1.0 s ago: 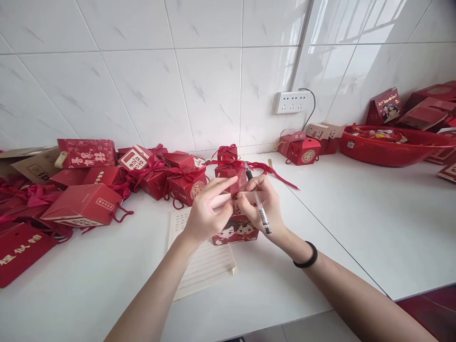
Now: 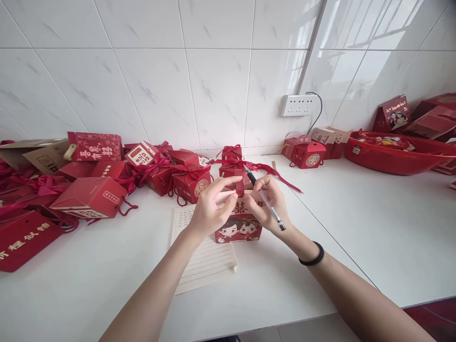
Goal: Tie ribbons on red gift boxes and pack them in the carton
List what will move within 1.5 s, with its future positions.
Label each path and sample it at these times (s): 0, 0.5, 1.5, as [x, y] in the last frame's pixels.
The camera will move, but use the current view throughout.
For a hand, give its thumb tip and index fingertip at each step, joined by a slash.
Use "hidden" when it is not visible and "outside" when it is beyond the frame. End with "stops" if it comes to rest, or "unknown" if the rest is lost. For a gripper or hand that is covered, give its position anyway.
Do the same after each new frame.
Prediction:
left hand: [236, 195]/[243, 180] [237, 194]/[231, 180] [238, 197]/[234, 195]

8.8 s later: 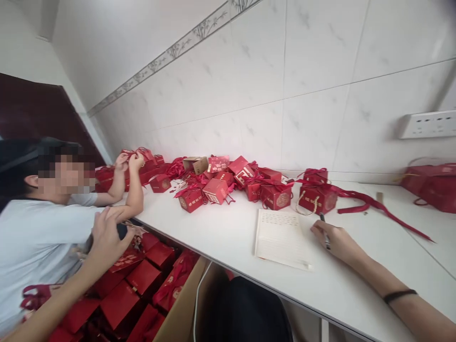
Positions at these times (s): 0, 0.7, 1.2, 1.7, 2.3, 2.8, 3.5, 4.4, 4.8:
black and clear pen: [325, 233] [317, 226] [290, 219] [290, 219] [290, 219] [290, 219] [290, 219] hidden hidden
red gift box with window and wedding couple picture: hidden [271, 171] [271, 171] [271, 171] [265, 172] [299, 149] [314, 213] [302, 218] [302, 219]
left hand: [132, 227]/[124, 210] [272, 198]/[262, 181] [279, 192]/[263, 177] [288, 207]/[292, 205] [278, 204]/[282, 206] [274, 200]/[279, 200] [311, 201]/[306, 200] [303, 195]/[297, 189] [302, 200]/[309, 190]
right hand: [313, 228]/[317, 235] [324, 232]/[307, 220] [323, 221]/[311, 208] [320, 218]/[313, 212] [269, 174]/[270, 169] [295, 173]/[304, 161] [330, 196]/[333, 187] [309, 205]/[312, 198] [307, 208]/[309, 200]

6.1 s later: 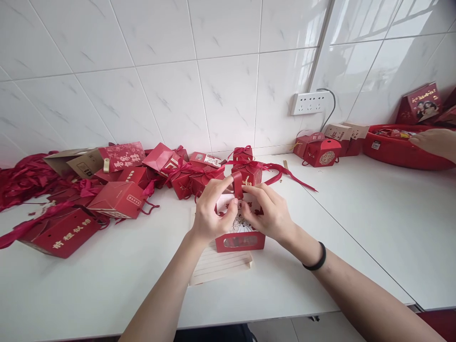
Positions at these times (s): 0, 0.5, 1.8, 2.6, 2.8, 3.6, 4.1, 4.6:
right hand: [246, 200]/[242, 192] [247, 198]/[243, 188] [247, 196]/[245, 195] [248, 195]/[250, 202] stops

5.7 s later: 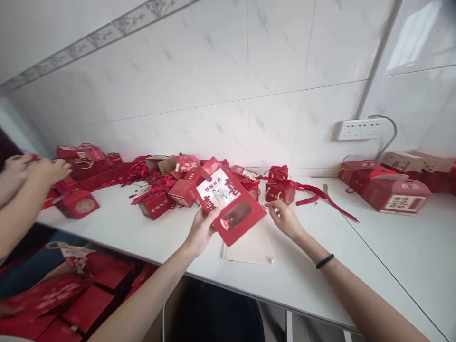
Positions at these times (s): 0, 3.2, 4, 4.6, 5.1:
red gift box with window and wedding couple picture: [229, 203] outside [228, 265] stops
left hand: [221, 207]/[222, 200] outside/[101, 333] [224, 228]/[222, 226] [224, 227]/[234, 219] [223, 233]/[234, 217]

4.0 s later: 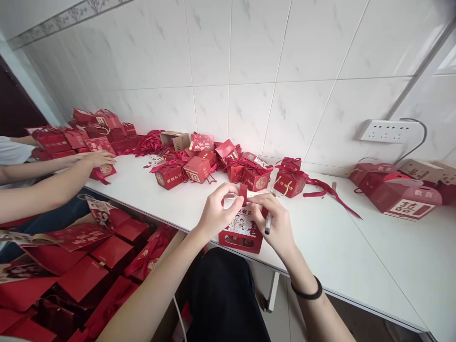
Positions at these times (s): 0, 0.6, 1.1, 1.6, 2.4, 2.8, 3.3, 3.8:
black and clear pen: [269, 217] [270, 216] [267, 217] [267, 217] [268, 216] [268, 217] [270, 225] [302, 235]
red gift box with window and wedding couple picture: [242, 228] [241, 228] [241, 227] [241, 227] [241, 228] [241, 229] [242, 225] [238, 240]
left hand: [242, 198]/[240, 196] [241, 198]/[251, 193] [239, 203]/[251, 191] [239, 204]/[250, 191] [238, 204]/[250, 193] [240, 204]/[250, 193] [235, 218]/[230, 188] [227, 233]/[229, 226]
right hand: [254, 204]/[248, 201] [252, 204]/[248, 204] [254, 205]/[249, 205] [252, 205]/[249, 206] [253, 205]/[249, 206] [252, 205]/[249, 206] [259, 206]/[254, 198] [289, 231]/[287, 229]

